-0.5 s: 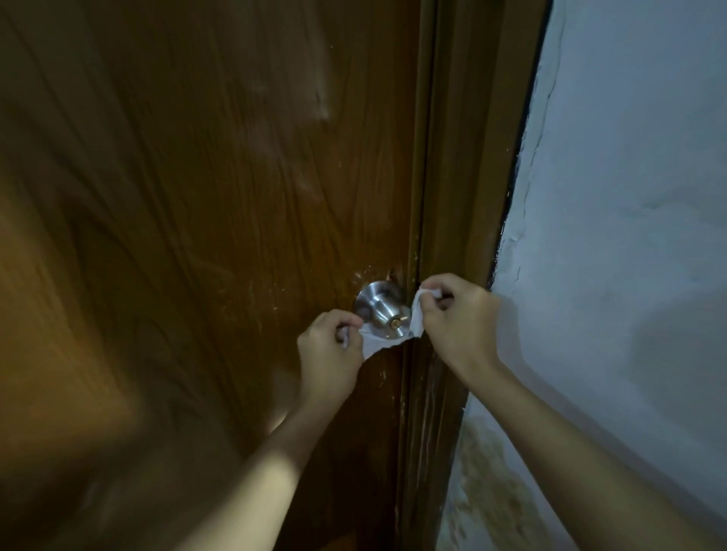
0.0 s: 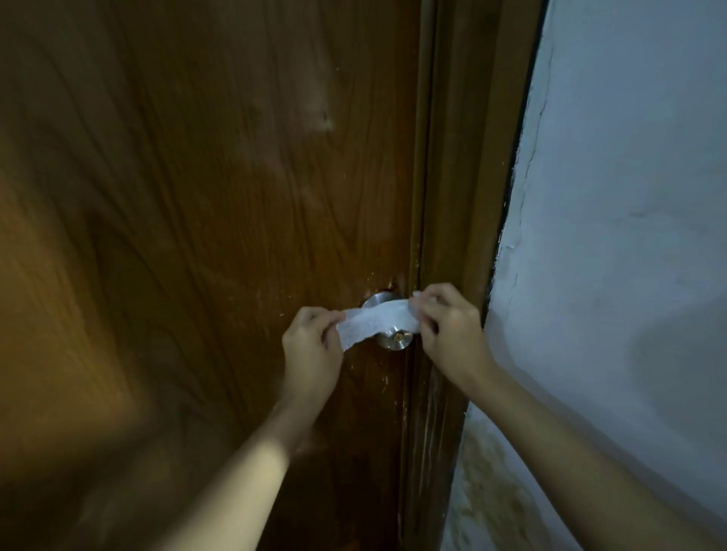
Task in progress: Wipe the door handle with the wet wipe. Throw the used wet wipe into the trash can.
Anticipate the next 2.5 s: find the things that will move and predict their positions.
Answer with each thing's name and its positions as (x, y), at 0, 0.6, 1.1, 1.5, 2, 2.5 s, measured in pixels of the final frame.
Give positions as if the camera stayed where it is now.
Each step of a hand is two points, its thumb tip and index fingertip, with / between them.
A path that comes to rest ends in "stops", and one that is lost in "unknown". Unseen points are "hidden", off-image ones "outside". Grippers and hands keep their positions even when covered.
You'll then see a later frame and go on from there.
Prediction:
white wet wipe: (377, 320) (398, 364) (403, 365) (406, 312) (438, 438) outside
left hand: (327, 325)/(338, 311) (371, 363)/(380, 354) (390, 346)/(397, 334) (363, 343)/(363, 314) (417, 421)/(420, 391) outside
right hand: (421, 314)/(411, 301) (416, 383)/(411, 381) (407, 354)/(415, 342) (420, 313)/(407, 303) (452, 404)/(438, 406) outside

